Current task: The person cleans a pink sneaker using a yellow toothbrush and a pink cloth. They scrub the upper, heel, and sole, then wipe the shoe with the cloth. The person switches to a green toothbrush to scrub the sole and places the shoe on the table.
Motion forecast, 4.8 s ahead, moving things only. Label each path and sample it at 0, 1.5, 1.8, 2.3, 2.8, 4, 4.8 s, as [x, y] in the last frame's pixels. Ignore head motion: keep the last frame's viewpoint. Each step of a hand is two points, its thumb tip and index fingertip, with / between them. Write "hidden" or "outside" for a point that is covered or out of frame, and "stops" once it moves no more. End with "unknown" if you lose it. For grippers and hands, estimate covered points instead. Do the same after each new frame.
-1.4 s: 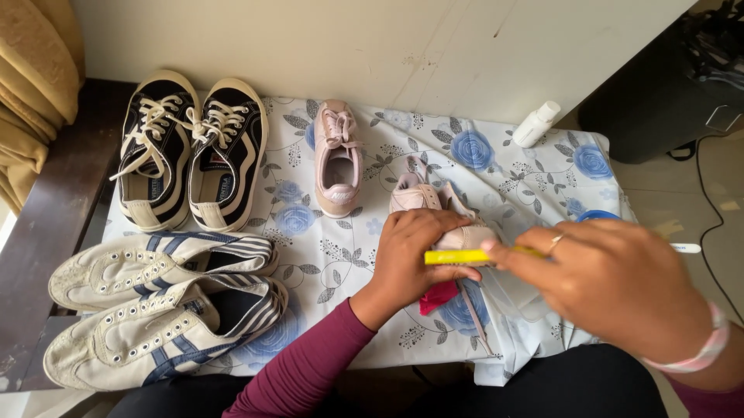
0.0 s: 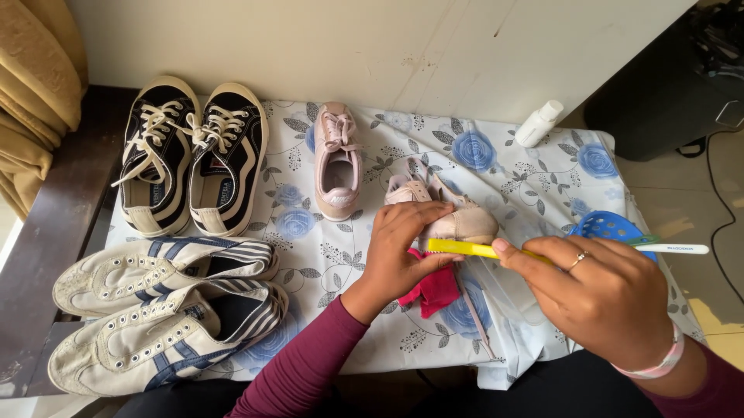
unlaced pink sneaker: [442, 214] [449, 209] [469, 212] [474, 229] [463, 220] [444, 214] [436, 204]
yellow toothbrush: [482, 250] [505, 256] [521, 262] [547, 244] [510, 274] [544, 271] [544, 271]
bright pink cloth: [434, 289] [434, 289] [434, 289] [434, 289] [434, 289] [453, 275] [468, 256]
left hand: [462, 261]/[451, 213] [472, 257]/[464, 215] [490, 271]/[484, 233] [502, 296]/[511, 282] [486, 287]/[496, 263] [471, 265]/[455, 218] [479, 293]/[446, 197]
right hand: [539, 247]/[501, 249] [522, 253]/[516, 248] [537, 258]/[534, 252] [568, 256]/[559, 249] [532, 293]/[522, 284] [469, 247]/[471, 245] [457, 249]/[458, 245]

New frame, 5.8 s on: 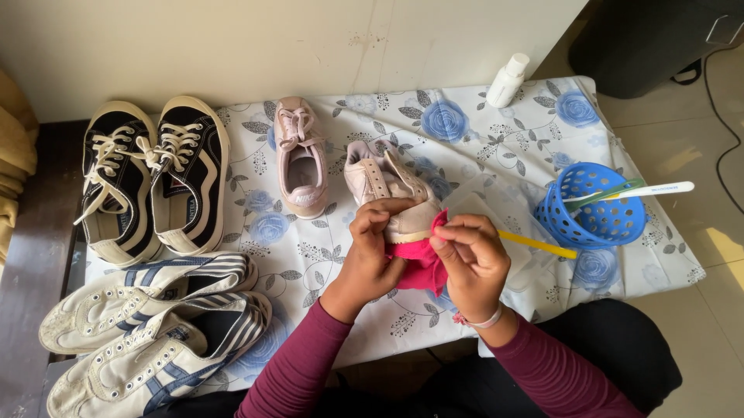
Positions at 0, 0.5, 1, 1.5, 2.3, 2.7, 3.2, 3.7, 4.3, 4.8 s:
unlaced pink sneaker: [389, 192] [390, 187] [389, 189] [396, 189] [406, 214] [398, 214] [382, 231] [387, 242] [397, 237] [397, 237]
yellow toothbrush: [523, 240] [523, 240] [523, 240] [523, 240] [523, 240] [523, 240] [523, 240] [523, 240] [493, 221] [518, 221]
bright pink cloth: [421, 258] [416, 254] [418, 266] [414, 273] [413, 281] stops
left hand: [417, 240]/[390, 224] [420, 242]/[402, 229] [419, 248]/[410, 210] [417, 250]/[399, 231] [412, 256]/[380, 176] [378, 212]/[358, 167] [364, 210]/[339, 192] [387, 216]/[350, 203] [459, 268]/[419, 201] [537, 269]/[487, 219]
right hand: [435, 236]/[436, 230] [422, 244]/[417, 244] [436, 234]/[435, 234] [442, 224]/[437, 217] [412, 238]/[420, 203] [409, 209]/[413, 200] [398, 233]/[410, 190] [406, 259]/[407, 214] [513, 243]/[500, 219] [545, 246]/[531, 226]

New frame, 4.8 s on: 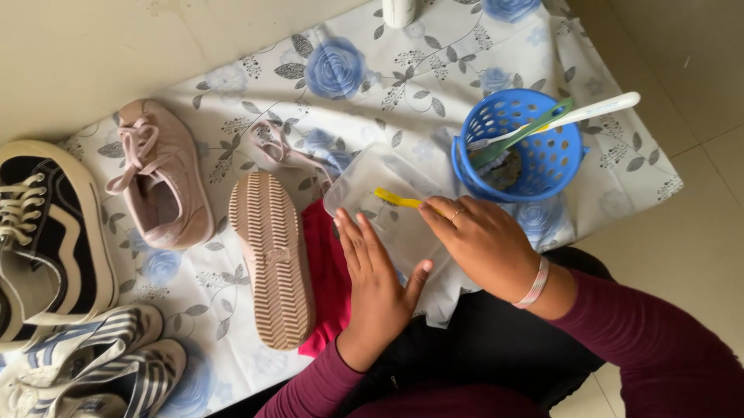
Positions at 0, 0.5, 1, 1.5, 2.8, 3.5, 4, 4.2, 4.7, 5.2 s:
yellow toothbrush: [409, 202] [402, 201] [391, 196] [392, 205] [410, 198] [576, 168] [546, 188] [550, 198] stops
green toothbrush: [521, 134] [521, 134] [521, 134] [521, 134] [521, 134] [521, 134] [521, 134] [525, 162] [515, 179] [529, 166]
clear plastic container: [389, 209] [396, 210] [396, 210] [396, 216] [405, 210] [420, 199] stops
blue perforated basket: [518, 146] [518, 146] [518, 146] [518, 146] [518, 146] [516, 145] [508, 171] [500, 176] [501, 177] [510, 175]
left hand: [431, 263]/[360, 218] [401, 265]/[341, 213] [411, 262]/[332, 211] [406, 263]/[335, 207] [406, 266]/[341, 208] [526, 233]/[534, 196] [490, 229]/[501, 222] [474, 233]/[492, 226] [472, 231]/[492, 220] [495, 232]/[484, 170]
right hand: [446, 225]/[423, 207] [460, 223]/[421, 205] [439, 232]/[406, 208] [439, 243]/[401, 216] [454, 237]/[421, 214] [595, 178]/[591, 131] [564, 193]/[556, 153] [571, 177]/[562, 144] [569, 178]/[545, 168] [576, 171]/[561, 168]

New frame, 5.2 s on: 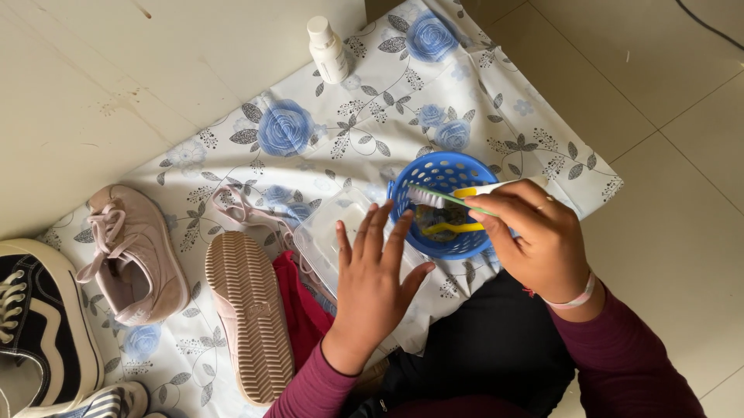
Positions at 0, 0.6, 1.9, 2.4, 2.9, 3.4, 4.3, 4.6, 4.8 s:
green toothbrush: [451, 201] [382, 254] [378, 257] [376, 260] [368, 279] [359, 277] [381, 251] [379, 251] [358, 275]
clear plastic container: [343, 246] [343, 246] [342, 274] stops
left hand: [433, 266]/[408, 211] [344, 273]/[317, 234] [386, 317]/[304, 251] [385, 317]/[298, 252] [385, 317]/[292, 252] stops
right hand: [482, 205]/[468, 205] [405, 273]/[410, 284] [407, 268]/[410, 281] [403, 263]/[396, 276] [384, 292]/[363, 270] [395, 294]/[358, 278] [418, 280]/[379, 265] [417, 278]/[376, 264] [389, 297]/[356, 280]

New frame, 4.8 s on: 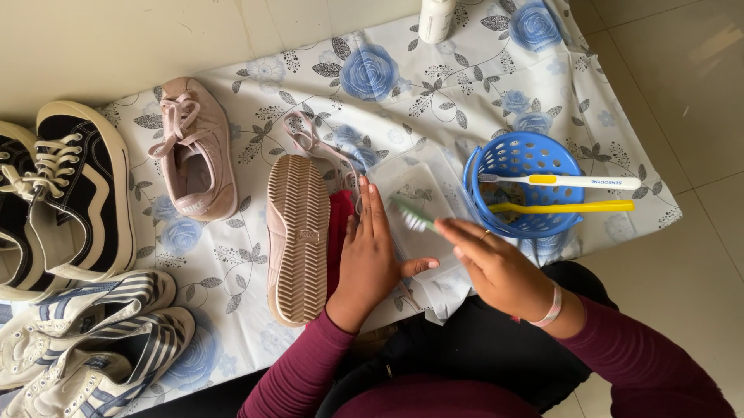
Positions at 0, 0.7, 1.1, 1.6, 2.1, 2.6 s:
green toothbrush: [430, 223] [441, 220] [364, 261] [333, 257] [355, 249] [355, 262]
left hand: [444, 268]/[370, 184] [414, 278]/[342, 199] [329, 257]/[266, 213] [296, 277]/[275, 227] [320, 285]/[301, 211] [317, 230]/[315, 219]
right hand: [460, 249]/[434, 226] [469, 241]/[447, 216] [398, 283]/[376, 266] [373, 283]/[340, 273] [387, 256]/[353, 245] [388, 248]/[359, 265]

